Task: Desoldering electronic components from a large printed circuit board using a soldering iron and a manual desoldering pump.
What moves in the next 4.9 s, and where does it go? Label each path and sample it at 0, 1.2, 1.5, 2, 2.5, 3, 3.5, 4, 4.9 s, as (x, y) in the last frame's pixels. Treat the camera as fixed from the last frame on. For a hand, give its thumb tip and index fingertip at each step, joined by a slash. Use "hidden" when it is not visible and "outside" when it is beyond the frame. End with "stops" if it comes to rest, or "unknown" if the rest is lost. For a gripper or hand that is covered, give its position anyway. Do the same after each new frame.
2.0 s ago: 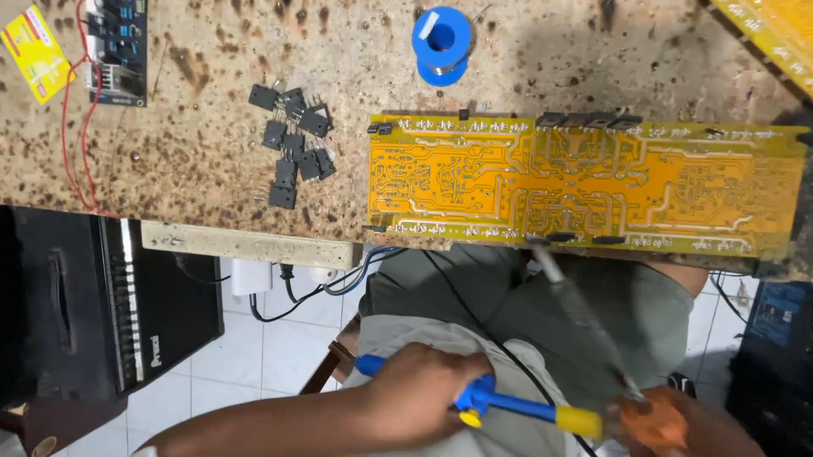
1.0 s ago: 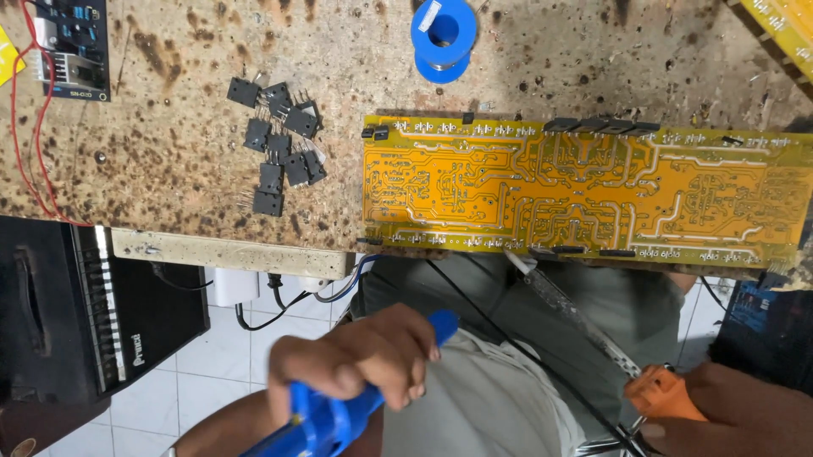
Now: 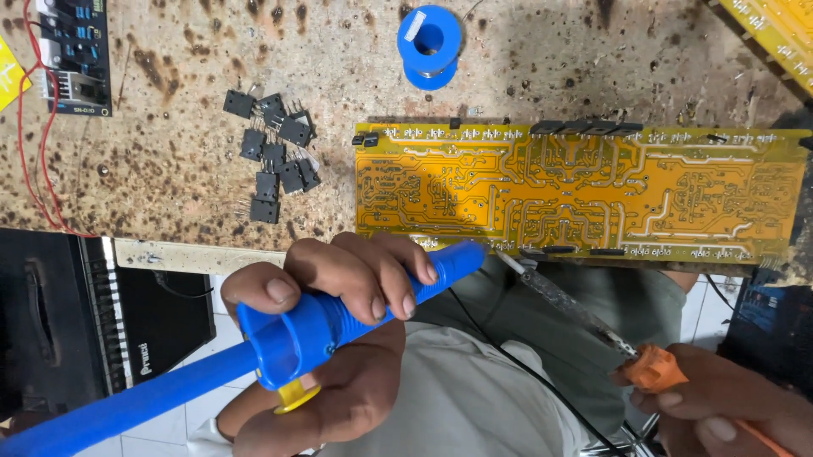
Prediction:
blue and yellow desoldering pump: (295, 340) (387, 399) (360, 348) (417, 390) (498, 442) (484, 416) (407, 357) (293, 420) (343, 376)
orange-handled soldering iron: (639, 358) (621, 358) (624, 351) (770, 369) (617, 380) (597, 397) (600, 376) (612, 374) (618, 360)
left hand: (248, 451)/(291, 305) (442, 440)/(387, 374) (410, 426)/(377, 316) (466, 427)/(441, 384) (481, 446)/(481, 415) (461, 442)/(489, 385) (447, 382)/(428, 341) outside/(293, 398) (392, 445)/(333, 350)
right hand: (677, 407)/(632, 374) (685, 402)/(645, 400) (685, 410)/(647, 396) (701, 397)/(675, 373) (635, 453)/(588, 371) (633, 399)/(609, 377) (625, 435)/(609, 413) (636, 437)/(617, 399) (693, 416)/(647, 406)

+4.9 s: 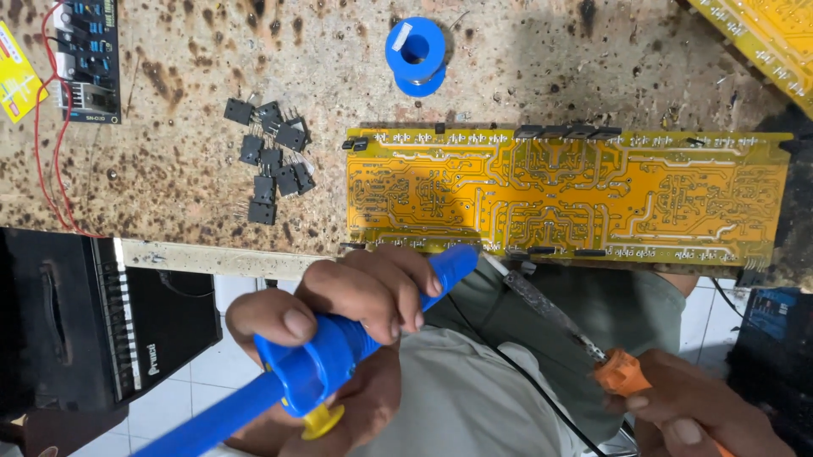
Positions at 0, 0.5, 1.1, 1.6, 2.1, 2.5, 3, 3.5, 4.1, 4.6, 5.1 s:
blue and yellow desoldering pump: (315, 362) (314, 364) (474, 438) (402, 409) (442, 371) (416, 357) (395, 362) (300, 393) (225, 403) (246, 361) (283, 339)
orange-handled soldering iron: (606, 362) (605, 371) (616, 389) (495, 423) (586, 374) (571, 375) (573, 377) (573, 377) (564, 388) (585, 378) (579, 378)
left hand: (358, 426)/(306, 338) outside/(307, 334) outside/(461, 411) (491, 435)/(481, 422) (455, 387)/(459, 364) (447, 372)/(437, 347) (442, 357)/(421, 347) (284, 433)/(315, 370) (180, 454)/(222, 375) outside/(246, 329) (241, 454)/(281, 302)
right hand: (677, 417)/(634, 408) (662, 424)/(632, 394) (644, 449)/(599, 387) outside/(520, 450) (607, 410)/(593, 379) (597, 432)/(576, 405) (590, 421)/(576, 407) (587, 428)/(579, 405) (579, 445)/(561, 419) outside/(590, 414) (615, 434)/(582, 420)

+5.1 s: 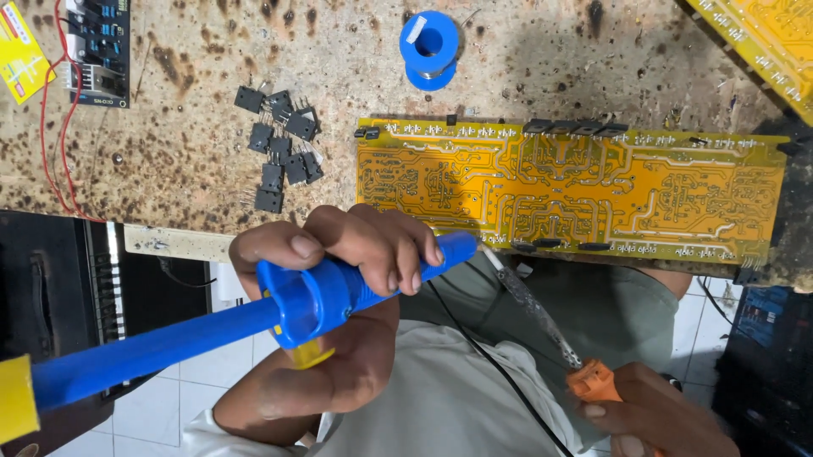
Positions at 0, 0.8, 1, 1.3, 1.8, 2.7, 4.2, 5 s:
blue and yellow desoldering pump: (311, 302) (333, 384) (456, 413) (480, 432) (504, 439) (388, 359) (244, 353) (323, 355)
orange-handled soldering iron: (581, 369) (699, 397) (727, 366) (651, 379) (551, 403) (576, 365) (589, 355) (577, 364)
left hand: (272, 408)/(309, 268) (406, 436)/(387, 367) (451, 444)/(454, 395) (454, 440)/(474, 399) (479, 446)/(483, 423) (440, 366)/(418, 339) (221, 388)/(238, 325) (357, 421)/(319, 332)
right hand: (615, 424)/(583, 410) (706, 419)/(648, 397) (727, 406)/(671, 384) (665, 440)/(611, 412) (570, 445)/(547, 406) (609, 425)/(582, 400) (645, 407)/(612, 397) (617, 434)/(584, 408)

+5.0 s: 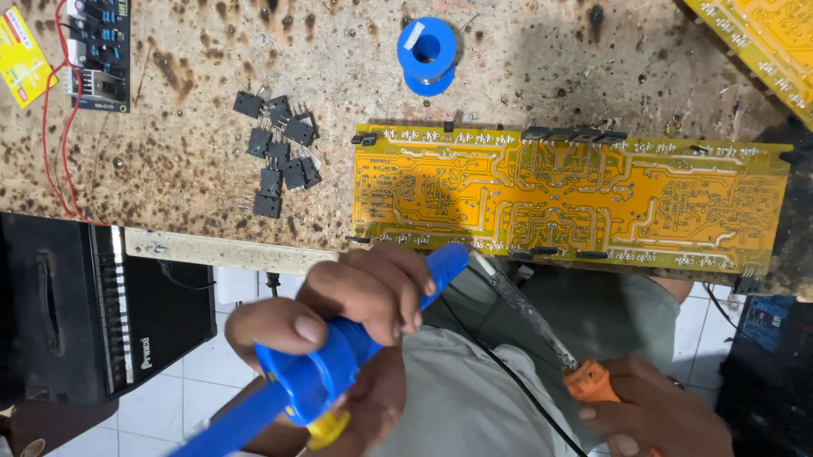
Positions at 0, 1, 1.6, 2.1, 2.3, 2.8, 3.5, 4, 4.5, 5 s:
blue and yellow desoldering pump: (318, 368) (475, 435) (466, 406) (455, 409) (422, 376) (394, 342) (365, 346) (271, 422) (216, 401) (279, 332)
orange-handled soldering iron: (578, 369) (619, 385) (693, 372) (660, 410) (579, 379) (557, 364) (556, 365) (560, 369) (571, 368) (569, 368)
left hand: (351, 437)/(315, 344) (453, 446)/(461, 411) (561, 432)/(554, 436) (471, 420)/(471, 391) (450, 379)/(437, 359) (429, 326)/(409, 318) (407, 332)/(383, 317) outside/(280, 393) outside/(208, 366) (242, 454)/(278, 294)
right hand: (618, 440)/(585, 414) (653, 450)/(611, 399) (648, 401)/(630, 370) outside/(654, 444) (610, 444)/(591, 413) (589, 422)/(561, 401) (591, 416)/(559, 405) (602, 426)/(568, 408) (615, 430)/(581, 414) (617, 426)/(583, 418)

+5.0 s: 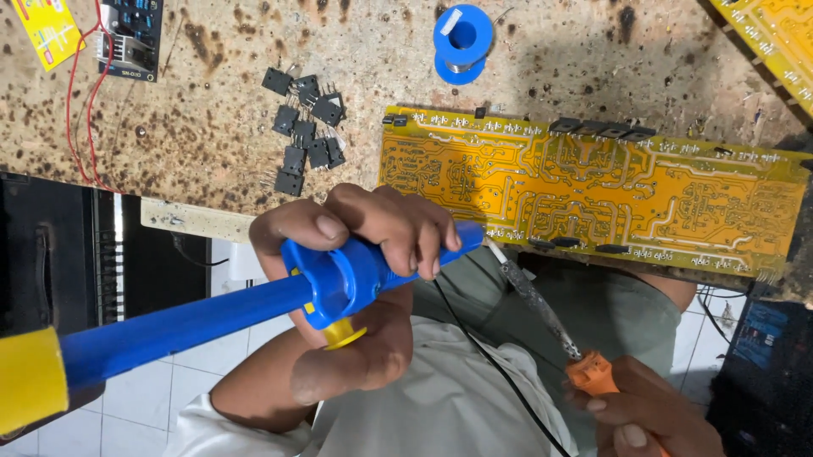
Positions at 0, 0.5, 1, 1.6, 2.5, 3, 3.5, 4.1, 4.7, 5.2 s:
blue and yellow desoldering pump: (337, 282) (343, 232) (462, 413) (453, 383) (424, 368) (287, 403) (292, 301) (340, 270) (382, 252) (389, 357)
orange-handled soldering iron: (581, 362) (576, 356) (748, 371) (611, 369) (594, 372) (612, 365) (621, 355) (611, 354) (608, 348) (765, 389)
left hand: (300, 394)/(335, 246) (317, 276)/(352, 207) (454, 437)/(459, 392) (541, 422)/(537, 435) (456, 372)/(448, 363) (271, 431)/(305, 379) (247, 411)/(293, 269) (293, 402)/(345, 231) (402, 304)/(402, 220) (420, 403)/(410, 363)
right hand: (627, 419)/(592, 411) (617, 415)/(582, 397) (696, 380)/(675, 371) (625, 422)/(593, 356) (617, 404)/(600, 379) (664, 431)/(622, 400) (670, 418)/(627, 397) (657, 402)/(618, 393) (654, 405)/(616, 397) (737, 414)/(700, 390)

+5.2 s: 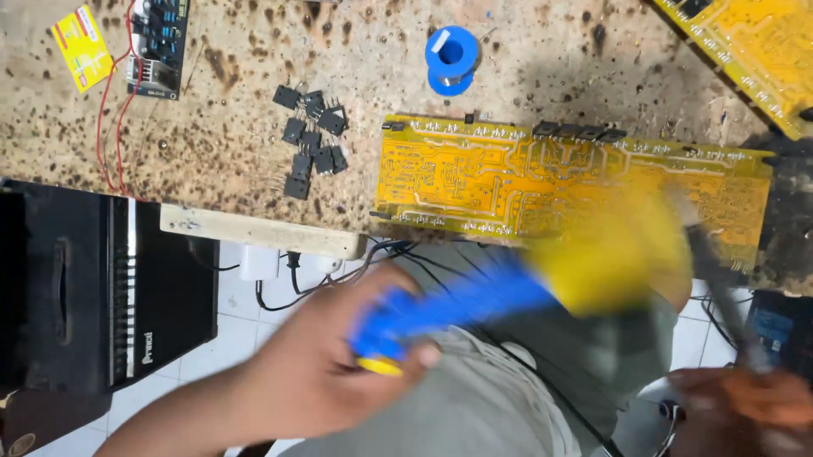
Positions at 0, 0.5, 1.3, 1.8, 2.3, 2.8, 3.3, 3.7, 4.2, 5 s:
blue and yellow desoldering pump: (391, 324) (485, 418) (442, 352) (410, 323) (350, 311) (284, 283) (308, 246) (329, 244) (241, 270) (483, 421)
orange-handled soldering iron: (760, 374) (606, 365) (590, 369) (561, 336) (561, 334) (581, 353) (579, 357) (570, 356) (621, 371) (524, 385)
left hand: (420, 365)/(410, 329) (456, 409)/(471, 390) (454, 365)/(458, 344) (450, 315)/(431, 310) (380, 345)/(365, 296) (233, 317)/(286, 275) (271, 326)/(306, 226) (332, 317)/(336, 213) (221, 342)/(278, 232) (464, 415)/(473, 400)
right hand: (734, 400)/(698, 380) (622, 432)/(576, 367) (614, 381)/(599, 371) (594, 375)/(569, 351) (597, 372)/(570, 349) (601, 372)/(577, 368) (595, 386)/(592, 383) (594, 404)/(576, 378) (631, 422)/(603, 384) outside/(523, 422)

